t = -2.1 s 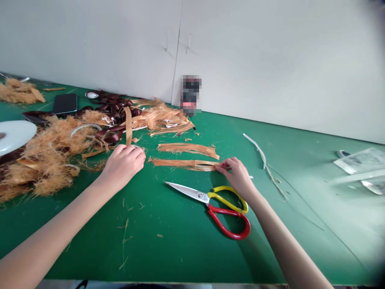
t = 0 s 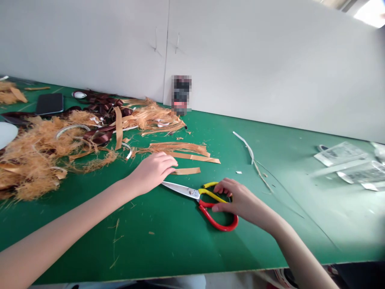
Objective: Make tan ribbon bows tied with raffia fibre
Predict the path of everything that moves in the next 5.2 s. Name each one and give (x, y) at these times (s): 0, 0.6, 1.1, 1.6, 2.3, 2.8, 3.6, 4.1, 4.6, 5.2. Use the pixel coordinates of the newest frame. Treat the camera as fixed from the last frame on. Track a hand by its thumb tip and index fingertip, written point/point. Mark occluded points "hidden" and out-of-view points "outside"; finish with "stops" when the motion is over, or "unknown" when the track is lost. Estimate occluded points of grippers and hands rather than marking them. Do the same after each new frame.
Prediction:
red and yellow handled scissors: (202, 198) (219, 210) (237, 207) (233, 210) (227, 214) (224, 198) stops
frayed tan ribbon strip: (179, 171) (179, 167) (184, 157) (179, 167) (176, 170) (169, 170) (172, 164) (166, 178) (189, 151) (184, 142)
left hand: (175, 168)/(177, 168) (179, 166)/(179, 166) (190, 157)/(184, 150) (190, 168)/(187, 151) (188, 167)/(186, 154) (174, 153)/(177, 148) (187, 193)/(186, 189) (146, 146)/(143, 148) (186, 166)/(187, 165) (159, 138)/(159, 142)
right hand: (213, 204)/(216, 194) (233, 229)/(227, 215) (242, 228)/(226, 217) unknown

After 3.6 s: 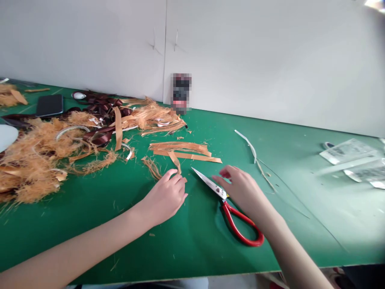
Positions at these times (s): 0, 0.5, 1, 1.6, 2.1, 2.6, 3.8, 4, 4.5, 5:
frayed tan ribbon strip: (171, 165) (167, 179) (189, 151) (184, 142) (185, 146) (181, 147) hidden hidden hidden hidden
flat tan ribbon strip: (189, 157) (189, 157) (189, 157) (189, 157) (189, 157) (189, 161) (186, 176) (186, 179) stops
left hand: (188, 194)/(187, 189) (145, 147)/(142, 149) (185, 167)/(187, 165) (158, 139)/(158, 142) (159, 144)/(160, 143) (157, 161)/(166, 162) (170, 168)/(175, 168) (170, 170)/(176, 167) (164, 162)/(153, 163) (181, 150)/(176, 141)
right hand: (215, 175)/(220, 179) (173, 156)/(171, 160) (185, 134)/(188, 133) (205, 134)/(213, 129) (207, 145)/(210, 145) (213, 168)/(221, 165) (206, 145)/(206, 141) (201, 154)/(203, 142) (208, 149)/(212, 141) (204, 154)/(201, 148)

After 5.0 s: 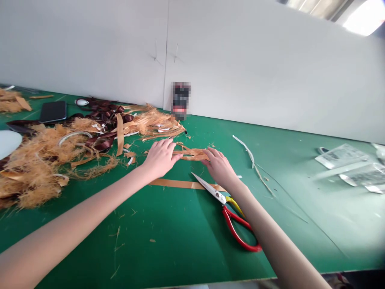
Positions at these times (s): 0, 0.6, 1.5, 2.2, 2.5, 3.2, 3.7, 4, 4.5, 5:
frayed tan ribbon strip: hidden hidden (184, 139) (187, 133) (182, 132) (137, 100) (171, 125) (181, 136) (185, 153) hidden
left hand: (181, 155)/(176, 147) (173, 142)/(177, 146) (178, 139)/(178, 138) (191, 149)/(191, 145) (190, 157)/(189, 154) (195, 158)/(190, 135) (156, 120)/(170, 121) (160, 134)/(164, 130) (166, 144)/(167, 136) (180, 157)/(180, 152)
right hand: (203, 159)/(200, 153) (204, 158)/(199, 155) (191, 142)/(193, 133) (196, 130)/(197, 117) (191, 117)/(193, 103) (173, 95)/(175, 85) (184, 125)/(186, 119) (197, 138)/(201, 132) (202, 156)/(208, 151) (192, 182)/(192, 167)

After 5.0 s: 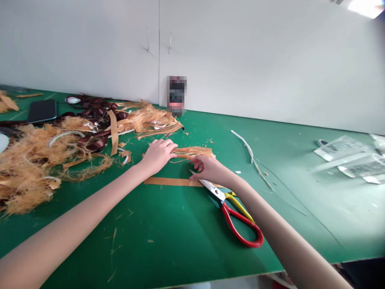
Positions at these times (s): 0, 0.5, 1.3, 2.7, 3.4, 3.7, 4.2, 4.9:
flat tan ribbon strip: (183, 182) (186, 184) (202, 156) (160, 134) (172, 164) (169, 162) (168, 163) (161, 166)
left hand: (177, 155)/(177, 149) (167, 180)/(167, 184) (184, 135)/(176, 132) (165, 126)/(163, 132) (169, 132)/(169, 136) (169, 135)/(166, 142) (170, 125)/(170, 127) (179, 135)/(179, 117)
right hand: (190, 180)/(190, 164) (196, 174)/(195, 166) (181, 134)/(188, 143) (169, 137)/(159, 129) (171, 135)/(174, 137) (171, 130)/(173, 140) (168, 122)/(173, 136) (168, 125)/(177, 125)

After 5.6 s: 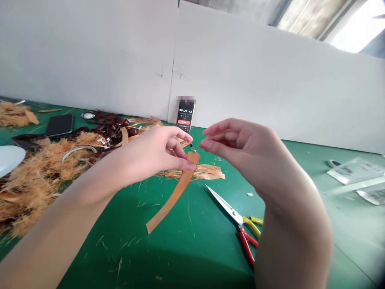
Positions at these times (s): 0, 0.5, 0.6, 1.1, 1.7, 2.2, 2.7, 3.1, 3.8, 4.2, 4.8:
flat tan ribbon strip: (176, 193) (172, 198) (170, 198) (164, 199) (167, 202) (173, 204) (180, 205) (184, 207) (198, 214) (194, 221) (208, 228)
left hand: (195, 164)/(192, 144) (195, 171)/(194, 149) (196, 173)/(195, 153) (196, 168)/(193, 146) (197, 173)/(196, 153) (195, 174)/(196, 155) (199, 178)/(200, 158) (201, 172)/(196, 163) (192, 167)/(188, 176) (191, 160)/(187, 170) (199, 164)/(200, 173)
right hand: (200, 144)/(204, 138) (198, 154)/(198, 149) (197, 153)/(198, 150) (196, 153)/(201, 138) (202, 150)/(206, 136) (203, 151)/(206, 134) (198, 159)/(198, 142) (200, 165)/(197, 153) (188, 178)/(191, 185) (197, 180)/(199, 192) (204, 185)/(211, 198)

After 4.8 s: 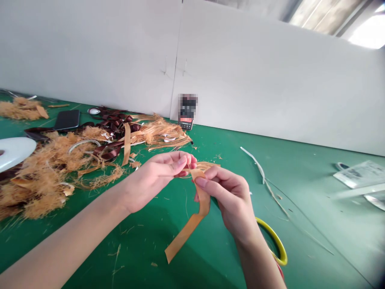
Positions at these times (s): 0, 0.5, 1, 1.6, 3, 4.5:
flat tan ribbon strip: (197, 217) (198, 220) (198, 221) (197, 225) (166, 209) (142, 174)
left hand: (192, 158)/(194, 166) (192, 159)/(192, 166) (201, 169)/(194, 174) (202, 175)/(197, 181) (192, 180)/(187, 177) (172, 178)/(170, 176)
right hand: (197, 177)/(203, 190) (198, 179)/(205, 193) (198, 177)/(203, 191) (196, 179)/(201, 193) (186, 174)/(189, 171) (213, 162)/(214, 170)

